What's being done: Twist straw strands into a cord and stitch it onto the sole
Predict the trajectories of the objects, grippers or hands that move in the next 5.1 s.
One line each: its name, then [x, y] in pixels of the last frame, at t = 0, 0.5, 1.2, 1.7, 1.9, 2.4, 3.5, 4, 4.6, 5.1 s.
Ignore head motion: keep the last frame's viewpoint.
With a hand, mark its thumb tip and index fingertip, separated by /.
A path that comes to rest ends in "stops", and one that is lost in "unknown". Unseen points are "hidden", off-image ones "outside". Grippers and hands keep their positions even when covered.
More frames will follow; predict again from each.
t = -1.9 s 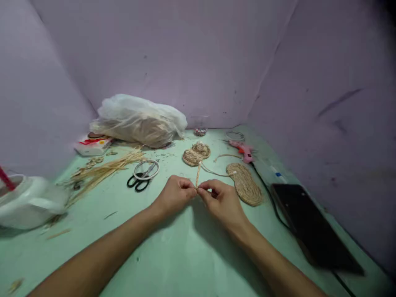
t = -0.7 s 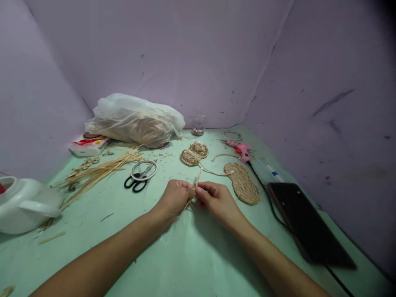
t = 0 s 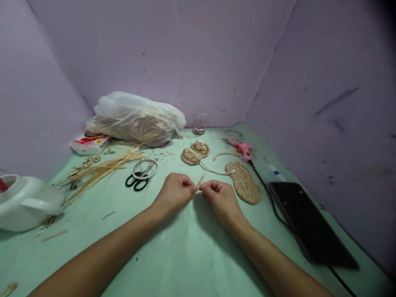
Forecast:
left hand: [196, 189]/[196, 194] [202, 211]/[208, 207] [196, 193]/[195, 196] [195, 190]/[197, 193] [194, 189]/[194, 191] [192, 191]/[194, 189] [208, 204]/[203, 213] [199, 191]/[197, 196] [194, 190]/[194, 195] [200, 194]/[201, 192]
right hand: [201, 187]/[201, 193] [200, 187]/[201, 190] [195, 188]/[195, 189] [198, 187]/[196, 191] [200, 191]/[197, 194] [194, 204]/[189, 208] [210, 171]/[208, 183] [197, 191]/[198, 198] [200, 186]/[200, 189] [201, 187]/[202, 187]

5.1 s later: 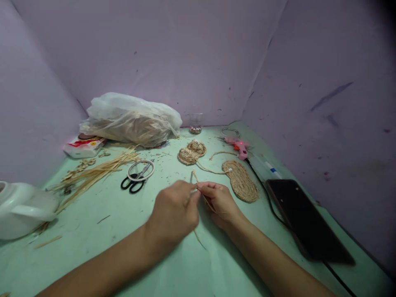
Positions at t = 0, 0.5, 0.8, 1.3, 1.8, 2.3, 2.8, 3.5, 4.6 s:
left hand: [195, 195]/[197, 192] [192, 196]/[191, 201] [188, 199]/[188, 203] [190, 197]/[188, 202] [188, 192]/[187, 194] [193, 191]/[191, 193] [194, 195]/[193, 197] stops
right hand: [197, 188]/[198, 188] [190, 193]/[190, 197] [189, 195]/[190, 198] [194, 193]/[193, 196] [193, 198]/[189, 201] [201, 181]/[199, 186] [196, 192]/[195, 197] [194, 192]/[198, 197] [191, 188]/[194, 193]

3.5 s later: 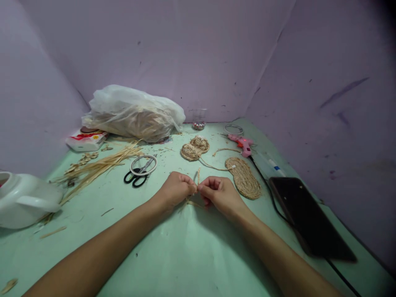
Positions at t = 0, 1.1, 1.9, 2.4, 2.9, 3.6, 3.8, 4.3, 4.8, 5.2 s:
left hand: [197, 189]/[196, 193] [196, 191]/[197, 194] [194, 190]/[189, 195] [193, 187]/[193, 190] [195, 183]/[194, 186] [197, 187]/[196, 191] [195, 189]/[197, 191] [195, 192]/[198, 193] [190, 185]/[190, 186] [194, 188]/[194, 192]
right hand: [198, 187]/[201, 192] [195, 183]/[198, 189] [196, 187]/[196, 194] [198, 191]/[196, 196] [207, 179]/[205, 183] unknown

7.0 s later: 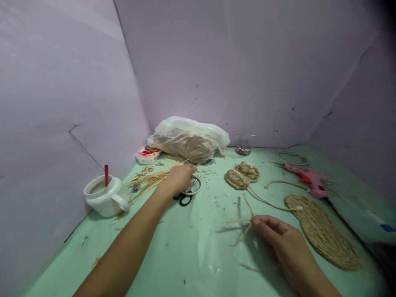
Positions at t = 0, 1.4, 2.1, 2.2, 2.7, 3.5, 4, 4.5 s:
loose straw strand: hidden hidden [211, 212] [209, 212] [221, 205] [214, 206] [246, 250] [261, 263]
left hand: [186, 181]/[194, 176] [196, 169]/[197, 169] [203, 215]/[197, 220] [198, 209]/[194, 214] [218, 205]/[218, 207] [212, 207]/[213, 209] [251, 224]/[249, 225] [252, 227]/[248, 227]

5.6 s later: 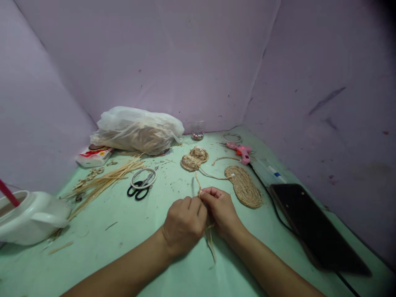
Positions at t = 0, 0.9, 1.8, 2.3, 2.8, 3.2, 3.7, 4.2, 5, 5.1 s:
loose straw strand: [209, 235] [216, 225] [225, 231] [213, 229] [218, 228] [216, 229] hidden hidden hidden hidden
left hand: [202, 209]/[203, 209] [193, 203]/[196, 201] [199, 202]/[197, 204] [201, 201]/[200, 204] [197, 199]/[198, 204] [196, 200]/[196, 205] [196, 200]/[198, 206] [192, 199]/[191, 200] [197, 200]/[196, 199] [198, 201]/[196, 201]
right hand: [199, 193]/[202, 196] [197, 197]/[199, 201] [196, 197]/[200, 199] [197, 194]/[199, 198] [197, 196]/[197, 197] [199, 197]/[198, 201] [205, 198]/[204, 203] [198, 206]/[194, 209] [196, 200]/[194, 196] [196, 201]/[193, 200]

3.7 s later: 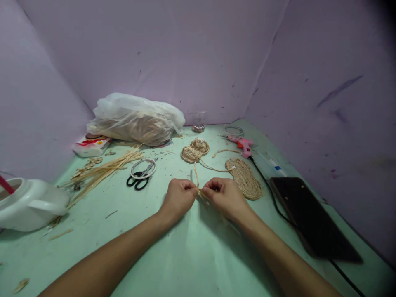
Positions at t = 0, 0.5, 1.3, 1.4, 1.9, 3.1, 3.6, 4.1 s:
left hand: [196, 191]/[198, 197] [192, 190]/[191, 190] [197, 191]/[196, 190] [198, 192]/[197, 192] [197, 193]/[196, 194] [202, 201]/[201, 208] [197, 192]/[197, 198] [195, 194]/[195, 198]
right hand: [205, 190]/[204, 194] [198, 197]/[193, 200] [196, 191]/[194, 187] [196, 192]/[192, 191] [200, 193]/[193, 193] [200, 183]/[201, 187] [194, 187]/[199, 194] [199, 191]/[200, 195]

